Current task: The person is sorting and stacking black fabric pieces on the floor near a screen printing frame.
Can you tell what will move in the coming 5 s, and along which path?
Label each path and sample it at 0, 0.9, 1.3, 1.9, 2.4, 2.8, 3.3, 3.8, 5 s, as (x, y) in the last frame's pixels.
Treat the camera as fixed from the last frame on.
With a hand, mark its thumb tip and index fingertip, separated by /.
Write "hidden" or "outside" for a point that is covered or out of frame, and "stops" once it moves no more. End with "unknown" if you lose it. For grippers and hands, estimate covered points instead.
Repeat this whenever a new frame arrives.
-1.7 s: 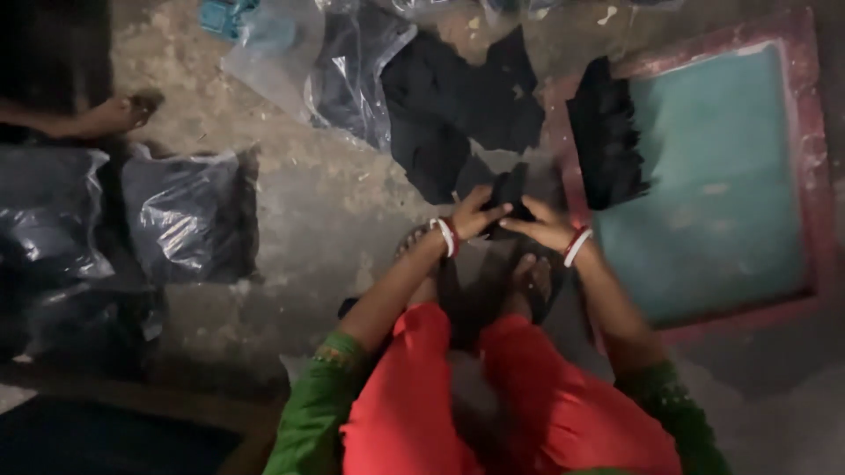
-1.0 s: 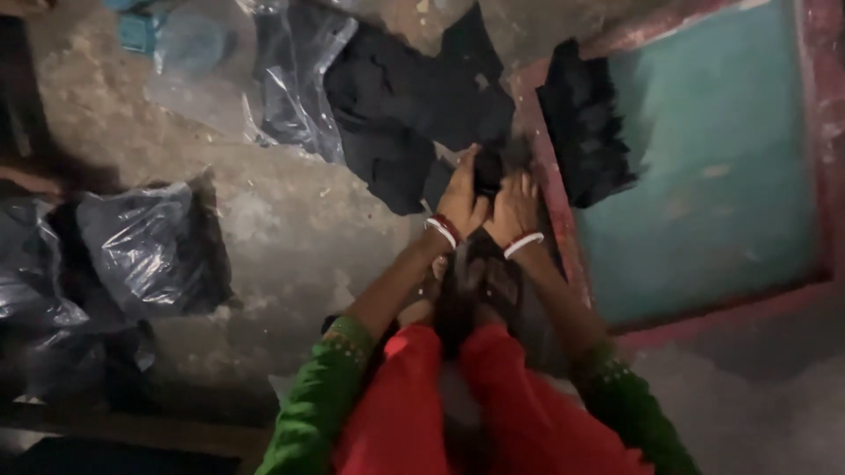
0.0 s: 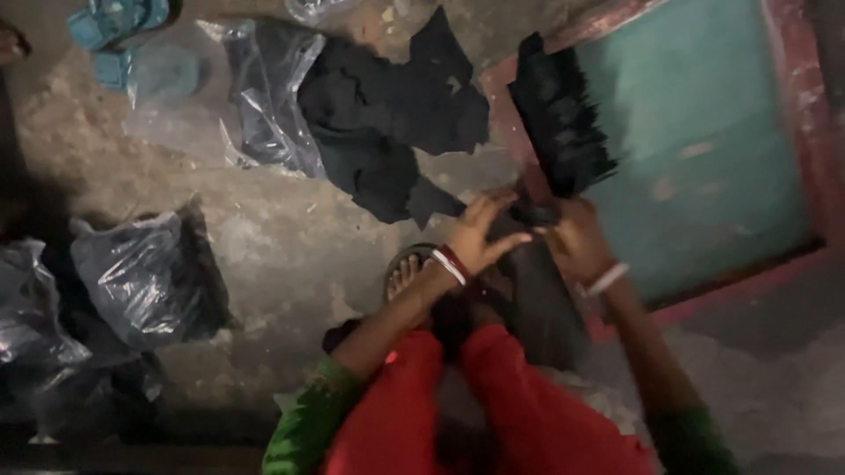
small stack of black fabric pieces: (535, 212) (591, 188) (589, 189) (586, 182) (582, 170) (589, 179) (598, 189) stops
pointed black fabric piece: (430, 202) (430, 202) (430, 202) (430, 202) (430, 202) (430, 202) (430, 202) (454, 211) (472, 172)
left hand: (522, 234)/(509, 195) (516, 246)/(519, 235) (515, 250)/(519, 239) (514, 256)/(519, 243) (513, 256)/(519, 243) (513, 258)/(518, 246) (477, 248)/(481, 234) (356, 203)/(348, 184) (363, 206)/(345, 184)
right hand: (542, 228)/(544, 225) (589, 213)/(611, 174) (568, 217)/(624, 159) (561, 169)/(595, 143) (557, 164)/(599, 134) (536, 125)/(582, 92) (508, 181)/(520, 161) (467, 223)/(464, 193) (483, 183)/(490, 170)

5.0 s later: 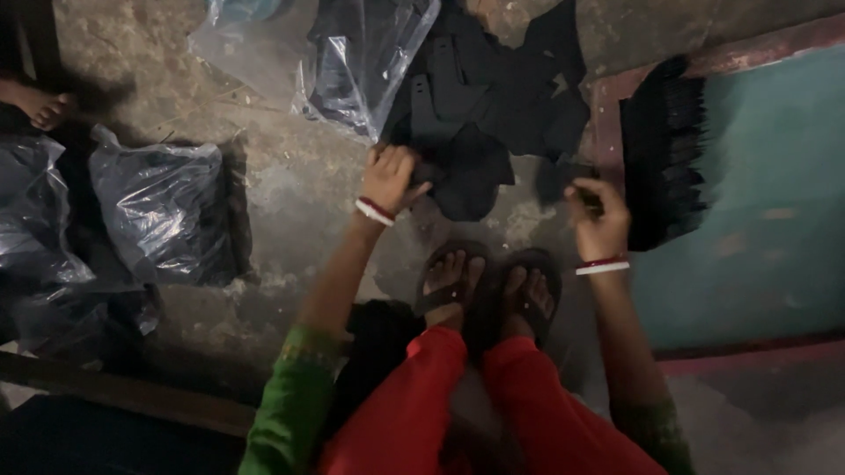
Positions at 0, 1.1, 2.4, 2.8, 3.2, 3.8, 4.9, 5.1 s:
thick stack of black fabric pieces: (422, 172) (436, 249) (409, 236) (421, 235) (438, 227) (429, 216) (421, 227) (419, 231)
left hand: (425, 186)/(415, 158) (452, 255)/(441, 238) (421, 233)/(409, 206) (438, 235)/(403, 218) (451, 234)/(432, 209) (442, 222)/(420, 199) (437, 239)/(412, 212) (442, 238)/(406, 216)
right hand: (565, 194)/(574, 182) (494, 192)/(479, 159) (440, 221)/(445, 205) (455, 243)/(454, 235) (456, 170)/(436, 152) (468, 177)/(457, 147) (424, 218)/(442, 207) (438, 233)/(443, 234)

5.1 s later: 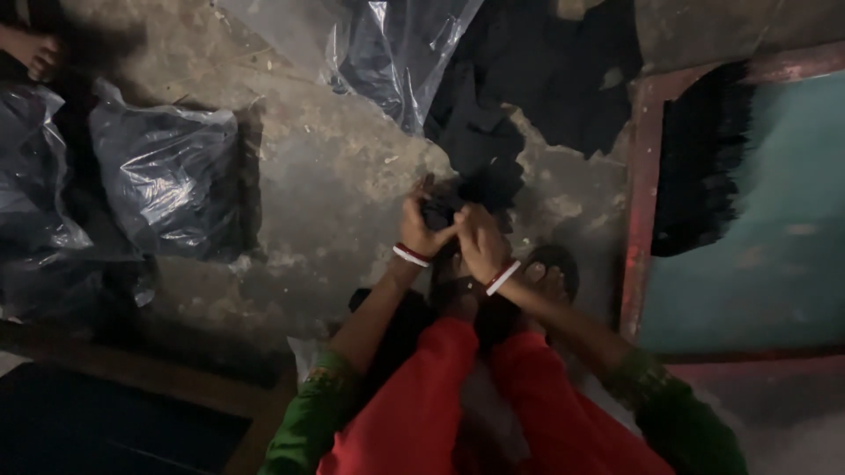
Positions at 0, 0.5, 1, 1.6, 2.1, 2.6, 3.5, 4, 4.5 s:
thick stack of black fabric pieces: (440, 211) (441, 205) (469, 217) (469, 215) (487, 218) (497, 193) (457, 188) (454, 196) (463, 197)
left hand: (464, 221)/(428, 194) (456, 210)/(437, 187) (473, 234)/(464, 207) (488, 225)/(462, 190) (489, 234)/(483, 205) (503, 213)/(491, 184) (475, 198)/(459, 161) (471, 201)/(459, 169) (476, 212)/(466, 181)
right hand: (460, 215)/(461, 217) (518, 186)/(495, 161) (520, 214)/(506, 183) (504, 205)/(488, 193) (508, 154)/(479, 132) (527, 177)/(506, 152) (510, 142)/(494, 119) (517, 178)/(514, 173) (490, 185)/(474, 168)

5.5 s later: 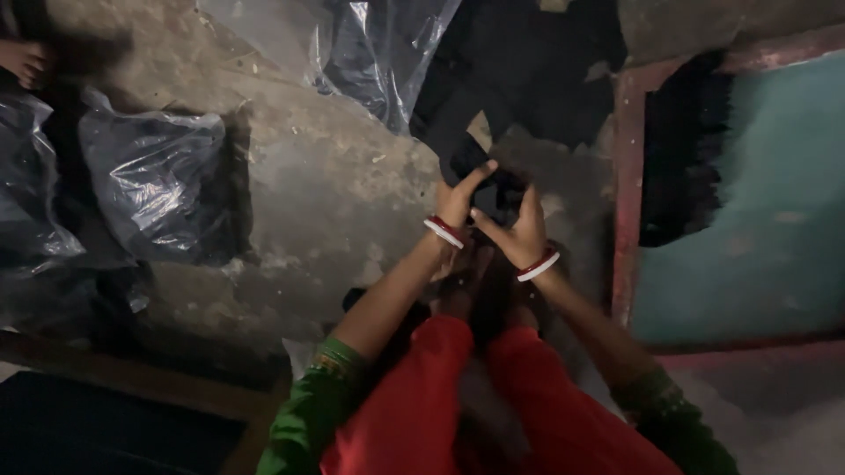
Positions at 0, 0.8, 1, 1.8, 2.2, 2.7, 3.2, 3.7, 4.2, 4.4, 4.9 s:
thick stack of black fabric pieces: (496, 197) (527, 193) (531, 197) (514, 209) (592, 264) (685, 303) (688, 268) (713, 271) (707, 273) (710, 270) (691, 270)
left hand: (487, 163)/(478, 158) (542, 235)/(515, 150) (549, 245)/(519, 154) (505, 237)/(503, 184) (570, 298)/(580, 236) (630, 286)/(652, 268) (694, 233)/(712, 211) (703, 262)/(775, 229) (720, 229)/(743, 226) (729, 227)/(747, 226) (713, 224)/(770, 222)
right hand: (473, 213)/(505, 170) (520, 232)/(548, 173) (500, 214)/(528, 170) (498, 231)/(530, 186) (562, 292)/(594, 245) (668, 323)/(704, 283) (677, 294)/(698, 246) (699, 296)/(739, 239) (679, 300)/(718, 231) (684, 300)/(713, 229) (677, 286)/(707, 229)

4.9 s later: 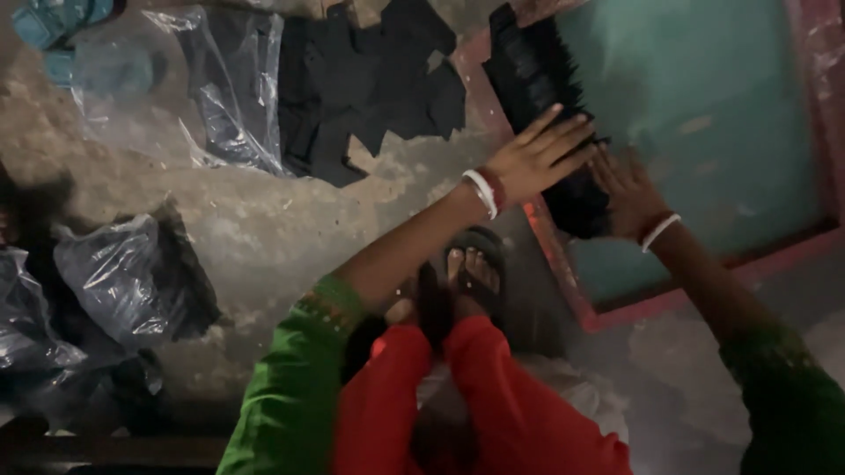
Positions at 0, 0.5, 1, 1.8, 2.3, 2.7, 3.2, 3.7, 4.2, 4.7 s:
thick stack of black fabric pieces: (580, 207) (586, 212) (586, 212) (586, 201) (586, 206) (589, 209) (580, 227) stops
left hand: (558, 160)/(597, 141) (494, 186)/(523, 153) (499, 194)/(528, 164) (486, 198)/(519, 167) (486, 204)/(518, 172) (482, 212)/(516, 173) (421, 209)/(427, 168) (256, 161)/(254, 137) (264, 151)/(228, 116) (284, 157)/(227, 123)
right hand: (587, 224)/(589, 159) (601, 245)/(624, 161) (605, 241)/(638, 161) (555, 207)/(608, 172) (558, 212)/(610, 175) (558, 218)/(623, 184) (508, 239)/(529, 212) (345, 195)/(332, 168) (339, 181)/(317, 147) (334, 159)/(344, 134)

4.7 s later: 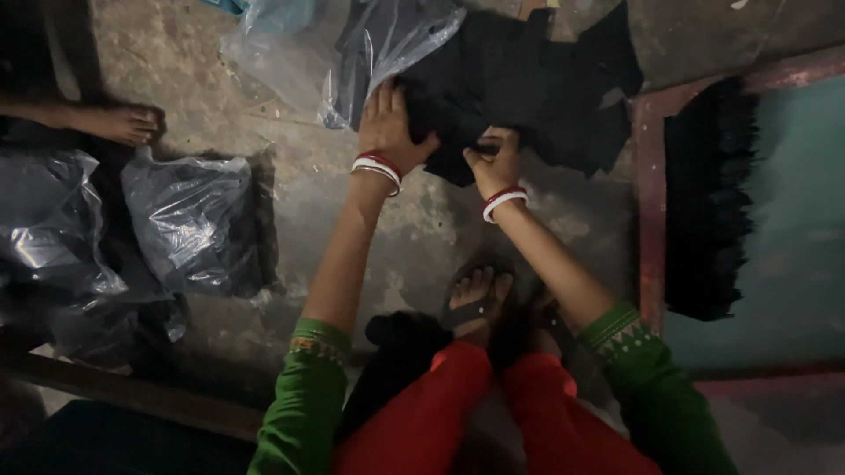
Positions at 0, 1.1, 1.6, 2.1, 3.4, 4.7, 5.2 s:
small bunch of black fabric pieces: (446, 139) (476, 162) (531, 198) (496, 215) (502, 206) (514, 230) (496, 234)
black fabric cutout: hidden (513, 168) (610, 203) (521, 192) (536, 190) hidden hidden
left hand: (435, 133)/(398, 80) (488, 184)/(467, 136) (542, 203)/(524, 160) (500, 242)/(485, 190) (508, 223)/(486, 192) (523, 243)/(511, 199) (517, 251)/(498, 200)
right hand: (466, 149)/(489, 128) (506, 176)/(530, 164) (614, 209)/(636, 206) (501, 220)/(527, 202) (525, 221)/(559, 197) (540, 242)/(529, 209) (516, 246)/(523, 235)

